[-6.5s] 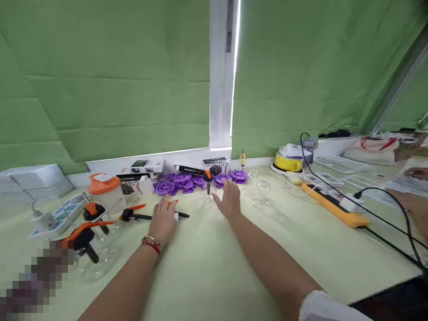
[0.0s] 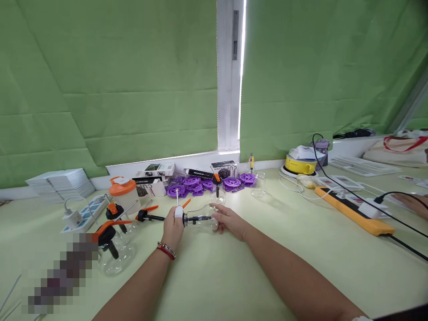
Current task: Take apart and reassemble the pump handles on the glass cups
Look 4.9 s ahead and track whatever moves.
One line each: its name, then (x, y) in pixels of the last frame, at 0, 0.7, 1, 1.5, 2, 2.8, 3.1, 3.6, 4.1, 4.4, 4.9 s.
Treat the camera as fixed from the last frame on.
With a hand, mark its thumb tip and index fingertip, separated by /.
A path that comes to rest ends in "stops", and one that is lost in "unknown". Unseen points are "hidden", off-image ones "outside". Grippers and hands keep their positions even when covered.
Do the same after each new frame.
black and orange pump handle: (187, 218) (189, 220) (191, 219) (188, 206) (189, 197) (196, 182) stops
clear glass cup: (205, 218) (207, 220) (208, 219) (198, 221) (191, 215) (197, 198) stops
black and orange pump handle: (145, 215) (145, 215) (145, 215) (145, 215) (145, 215) (145, 215) (175, 216) (177, 216) (177, 216) (178, 217) (185, 216)
clear glass cup: (258, 186) (258, 186) (258, 186) (258, 186) (258, 186) (258, 186) (258, 186) (259, 186) (251, 189) (220, 208) (204, 215)
left hand: (180, 207)/(183, 216) (183, 207)/(185, 216) (186, 209)/(187, 216) (199, 215)/(194, 205) (179, 210)/(176, 202) (185, 215)/(185, 213) (171, 211)/(169, 204) (182, 219)/(176, 209) (184, 226)/(180, 214) (186, 225)/(181, 213) (197, 223)/(191, 212)
right hand: (213, 213)/(209, 207) (216, 205)/(210, 213) (218, 203)/(210, 218) (210, 215)/(210, 213) (199, 233)/(192, 217) (192, 218)/(194, 201) (211, 206)/(207, 195) (251, 193)/(267, 184) (247, 197)/(259, 183) (233, 217)/(228, 197) (221, 223)/(211, 202)

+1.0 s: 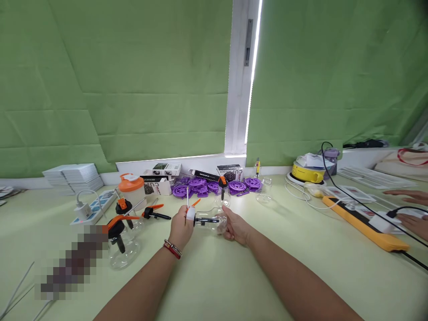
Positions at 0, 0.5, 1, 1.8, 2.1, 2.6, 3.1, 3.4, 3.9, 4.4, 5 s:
black and orange pump handle: (196, 219) (194, 206) (195, 197) (202, 183) stops
clear glass cup: (213, 220) (203, 222) (196, 215) (203, 198) stops
black and orange pump handle: (152, 212) (152, 212) (152, 212) (152, 212) (180, 214) (183, 215) (183, 215) (185, 215) (192, 215) (195, 218) (195, 219)
clear glass cup: (265, 192) (265, 192) (265, 192) (265, 192) (265, 192) (265, 191) (258, 194) (225, 210) (210, 216) (211, 218) (213, 221)
left hand: (192, 209)/(192, 215) (205, 216)/(200, 205) (185, 209)/(182, 202) (190, 215)/(190, 213) (176, 210)/(175, 203) (187, 218)/(181, 208) (189, 225)/(185, 214) (191, 224)/(186, 213) (202, 223)/(196, 212) (191, 208)/(192, 209) (192, 205)/(192, 220)
right hand: (223, 205)/(215, 220) (215, 217)/(215, 214) (203, 234)/(197, 217) (197, 218)/(199, 201) (216, 208)/(212, 197) (256, 198)/(273, 190) (253, 201)/(265, 187) (238, 220)/(234, 200) (225, 225)/(216, 203) (226, 226)/(216, 207) (219, 234)/(222, 203)

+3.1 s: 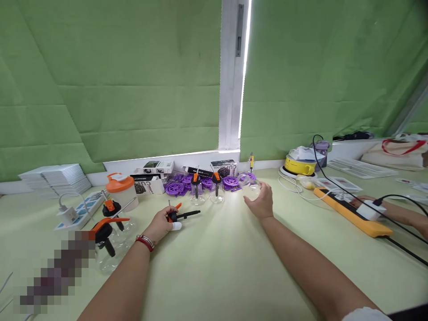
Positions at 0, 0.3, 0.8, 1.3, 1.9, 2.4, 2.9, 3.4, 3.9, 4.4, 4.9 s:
black and orange pump handle: (176, 215) (177, 215) (184, 215) (188, 218) stops
clear glass cup: (251, 189) (219, 207) (203, 214) (205, 216) stops
left hand: (183, 224)/(179, 212) (185, 223)/(180, 212) (196, 221)/(190, 210) (184, 206)/(185, 208) (185, 204)/(186, 219) (186, 206)/(187, 217) stops
right hand: (247, 196)/(259, 182) (232, 216)/(228, 196) (220, 222)/(210, 201) (221, 223)/(210, 204) (213, 232)/(216, 201) (218, 213)/(216, 201) (217, 216)/(213, 206) (218, 217)/(212, 208) (218, 219)/(213, 206) (218, 222)/(214, 203) (218, 224)/(214, 204)

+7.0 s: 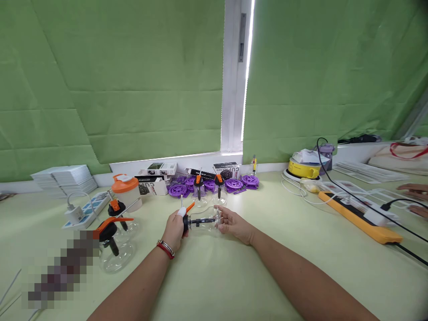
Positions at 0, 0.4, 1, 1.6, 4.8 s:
black and orange pump handle: (189, 221) (189, 221) (190, 219) (175, 202) (180, 185)
clear glass cup: (207, 221) (207, 220) (209, 219) (182, 216) (183, 200)
glass cup with pump handle fitted: (114, 247) (114, 247) (114, 247) (114, 247) (173, 232)
left hand: (186, 207)/(189, 218) (186, 207)/(188, 220) (184, 204)/(186, 218) (188, 209)/(175, 203) (182, 236)/(176, 221)
right hand: (218, 227)/(214, 206) (217, 227)/(215, 204) (218, 217)/(213, 208) (208, 230)/(208, 211) unknown

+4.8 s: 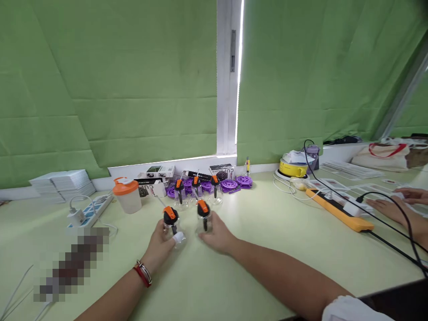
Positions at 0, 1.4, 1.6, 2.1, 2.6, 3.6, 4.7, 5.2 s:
black and orange pump handle: (179, 186) (179, 186) (179, 186) (179, 186) (177, 190) (191, 231) (186, 230) (185, 229)
clear glass cup: (181, 202) (181, 202) (181, 202) (181, 202) (180, 205) (190, 259) (185, 260) (184, 258)
glass cup with pump handle fitted: (174, 227) (212, 194) stops
left hand: (182, 232)/(176, 219) (214, 206)/(207, 192) (214, 207)/(206, 191) (186, 206)/(181, 193) (184, 201)/(178, 196) (193, 219)/(194, 229) (190, 222)/(189, 221) (188, 220)/(188, 222)

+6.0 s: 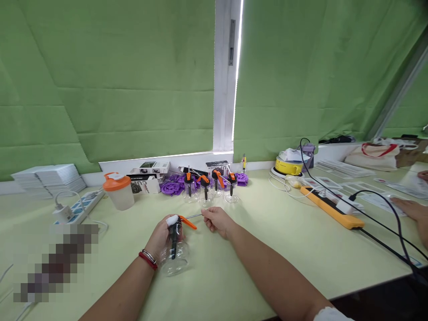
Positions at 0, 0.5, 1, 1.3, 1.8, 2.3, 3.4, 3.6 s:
black and orange pump handle: (177, 227) (177, 227) (165, 222) (162, 221) (170, 222) (174, 226) (169, 225) (165, 224)
clear glass cup: (175, 256) (176, 257) (174, 243) (175, 239) (190, 224) (195, 228) (188, 226) (195, 221)
left hand: (181, 217)/(180, 221) (181, 217)/(181, 221) (165, 212)/(167, 217) (163, 213)/(162, 212) (165, 209)/(170, 218) (168, 210)/(170, 223) (167, 210)/(169, 223) (162, 210)/(164, 220)
right hand: (200, 209)/(205, 216) (201, 211)/(203, 216) (204, 223)/(201, 228) (202, 219)/(201, 220) (197, 210)/(194, 220) (199, 217)/(195, 208) (198, 232)/(185, 237) (214, 227)/(206, 228)

